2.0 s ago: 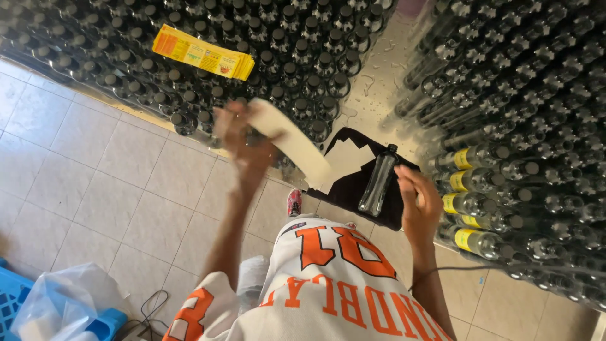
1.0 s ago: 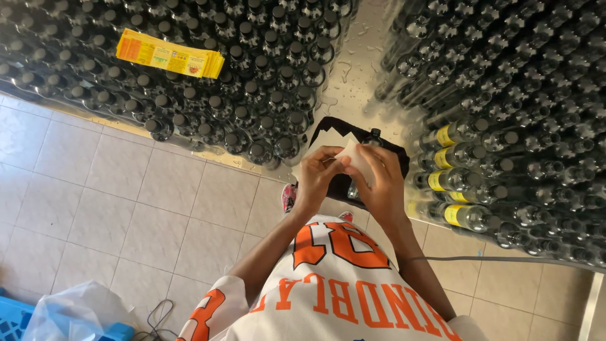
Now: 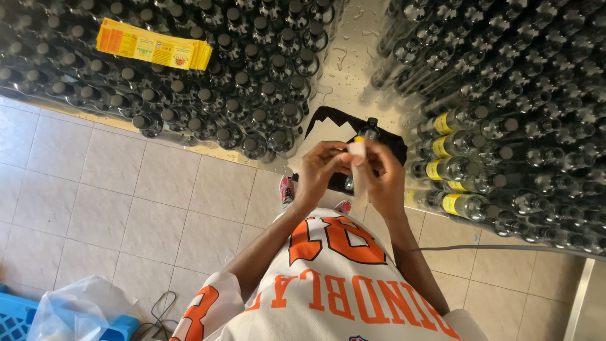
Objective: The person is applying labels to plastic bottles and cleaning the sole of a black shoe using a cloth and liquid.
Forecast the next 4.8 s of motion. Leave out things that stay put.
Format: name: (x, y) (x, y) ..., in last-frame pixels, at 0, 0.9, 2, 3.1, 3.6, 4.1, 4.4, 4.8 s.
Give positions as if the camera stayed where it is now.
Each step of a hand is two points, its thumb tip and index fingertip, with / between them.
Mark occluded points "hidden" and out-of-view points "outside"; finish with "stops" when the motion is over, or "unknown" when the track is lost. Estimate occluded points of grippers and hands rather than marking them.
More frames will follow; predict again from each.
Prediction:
yellow sticker label with white back: (358, 156) (363, 156) (349, 153) (370, 162) (371, 154) (414, 147) (404, 152) (360, 141)
left hand: (347, 155)/(346, 148) (358, 157)/(354, 142) (322, 133)/(316, 123) (366, 166)/(368, 147) (335, 147)/(341, 143) (294, 164)/(296, 160) (311, 167)/(297, 155) (362, 164)/(358, 148)
right hand: (354, 158)/(362, 143) (347, 170)/(354, 148) (369, 181)/(371, 177) (373, 159)/(380, 153) (386, 156)/(392, 150) (435, 154)/(444, 151) (418, 155)/(424, 150) (380, 158)/(380, 139)

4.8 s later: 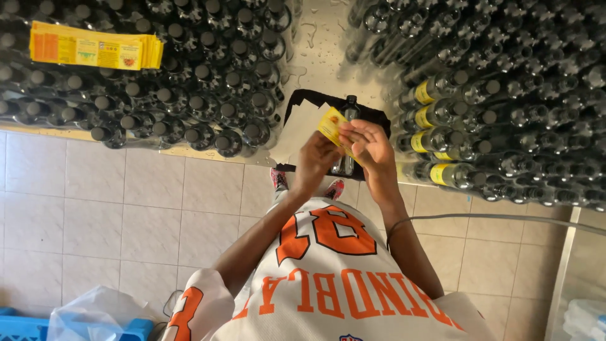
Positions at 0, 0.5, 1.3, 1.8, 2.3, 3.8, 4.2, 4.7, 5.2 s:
clear plastic bottle with black cap: (347, 137) (347, 137) (347, 137) (347, 137) (347, 137) (347, 137) (347, 137) (347, 137) (355, 124)
yellow sticker label with white back: (335, 128) (325, 118) (348, 136) (348, 134) (348, 134) (348, 134) (348, 134) (347, 134) (353, 128)
left hand: (342, 151)/(336, 135) (310, 123)/(310, 122) (337, 134)/(332, 138) (336, 132)/(331, 138) (334, 133)/(331, 137) (335, 133)/(331, 137) (336, 134)/(332, 136) (336, 134)/(331, 136) (342, 128)/(337, 131)
right hand: (354, 144)/(354, 123) (363, 154)/(367, 145) (362, 137)/(362, 136) (360, 133)/(363, 133) (361, 133)/(363, 134) (362, 132)/(363, 135) (361, 132)/(363, 134) (356, 133)/(360, 134) (341, 151)/(343, 140)

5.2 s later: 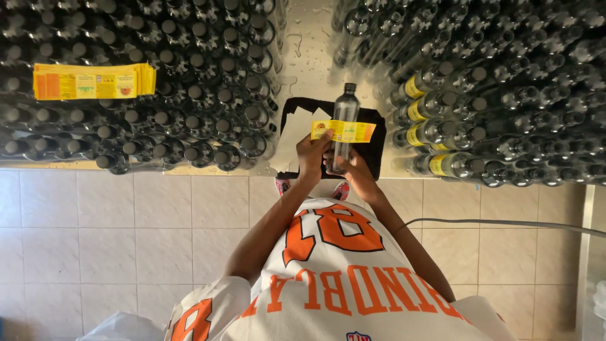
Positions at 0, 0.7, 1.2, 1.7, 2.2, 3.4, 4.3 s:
clear plastic bottle with black cap: (344, 128) (357, 116) (328, 134) (321, 138) (319, 132) (319, 129) (324, 129)
yellow sticker label with white back: (343, 132) (362, 135) (337, 159) (331, 165) (329, 141) (323, 136) (329, 136)
left hand: (331, 133)/(327, 136) (343, 147)/(339, 120) (299, 138)/(318, 124) (313, 131)/(339, 138) (308, 128)/(324, 115) (334, 134)/(328, 114) (339, 122)/(336, 112)
right hand: (332, 155)/(334, 145) (330, 155)/(350, 136) (328, 163)/(351, 143) (319, 167)/(341, 148) (320, 173)/(334, 151) (324, 174)/(345, 144) (333, 166)/(357, 143)

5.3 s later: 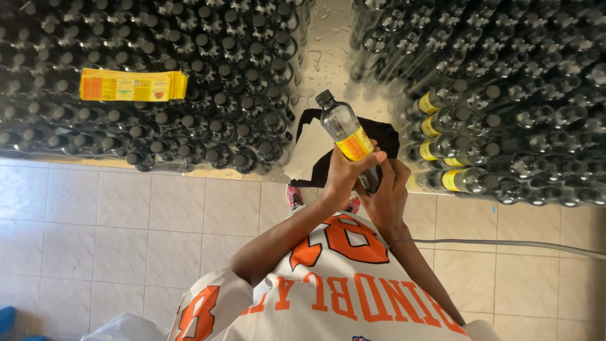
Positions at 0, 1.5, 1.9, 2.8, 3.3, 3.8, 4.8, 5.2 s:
clear plastic bottle with black cap: (348, 138) (434, 181) (442, 179) stops
yellow sticker label with white back: (355, 145) (428, 180) stops
clear plastic bottle with black cap: (270, 151) (270, 151) (270, 151) (270, 151) (270, 151) (270, 151) (370, 164) (363, 161)
left hand: (387, 157)/(366, 138) (410, 189)/(413, 157) (384, 159)/(394, 151) (349, 163)/(370, 177) (332, 170)/(348, 202) (214, 180)/(235, 168) (310, 171)/(322, 173) (344, 187)/(348, 183)
right hand: (351, 174)/(379, 153) (446, 189)/(458, 176) (406, 184)/(428, 160) (356, 168)/(362, 132) (345, 198)/(329, 180) (278, 163)/(277, 140) (375, 117)/(369, 124) (366, 116)/(368, 124)

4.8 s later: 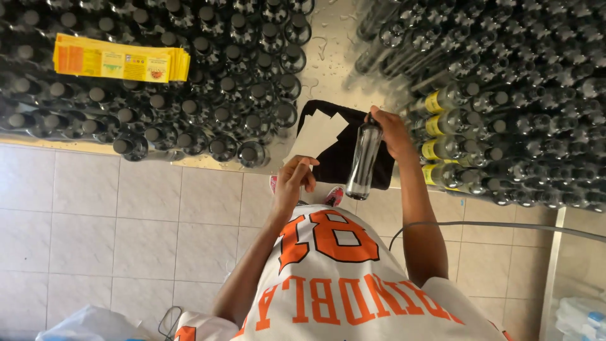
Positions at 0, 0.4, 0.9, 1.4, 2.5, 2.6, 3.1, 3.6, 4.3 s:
clear plastic bottle with black cap: (365, 157) (355, 153) (354, 151) (352, 151) stops
left hand: (304, 162)/(317, 165) (336, 179)/(339, 175) (341, 173)/(340, 164) (345, 172)/(339, 152) (337, 171)/(333, 158) (336, 171)/(332, 158) (333, 169)/(330, 157) (329, 171)/(330, 159) (320, 166)/(324, 158)
right hand: (373, 109)/(365, 117) (360, 107)/(361, 116) (389, 137)/(396, 132) (385, 134)/(392, 131) (346, 149)/(342, 145) (349, 149)/(349, 141) (357, 144)/(362, 140) (384, 143)/(391, 133) (359, 142)/(372, 133)

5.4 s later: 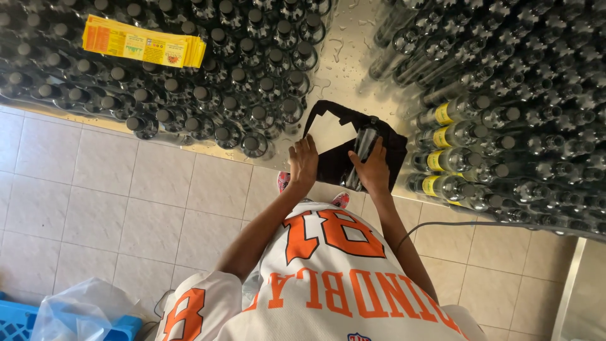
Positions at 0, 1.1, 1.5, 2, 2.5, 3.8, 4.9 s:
bunch of white backing papers: (324, 135) (387, 145) (379, 136) (364, 132) (390, 127) (365, 125) (374, 161)
clear plastic bottle with black cap: (363, 152) (362, 146) (359, 154) (357, 158) (369, 155) (350, 147) (333, 133)
black cloth: (350, 149) (350, 149) (344, 143) (348, 149) (285, 176) (271, 211) (256, 218)
left hand: (306, 147)/(308, 135) (361, 180)/(362, 155) (321, 145)/(301, 131) (328, 137)/(317, 132) (308, 163)/(305, 155) (269, 219)/(276, 201) (262, 220)/(267, 199)
right hand: (350, 152)/(381, 139) (361, 141)/(364, 145) (373, 147)/(378, 141) (350, 146)/(371, 145) (367, 145)/(381, 142) (347, 134)/(370, 133) (361, 123)/(384, 103)

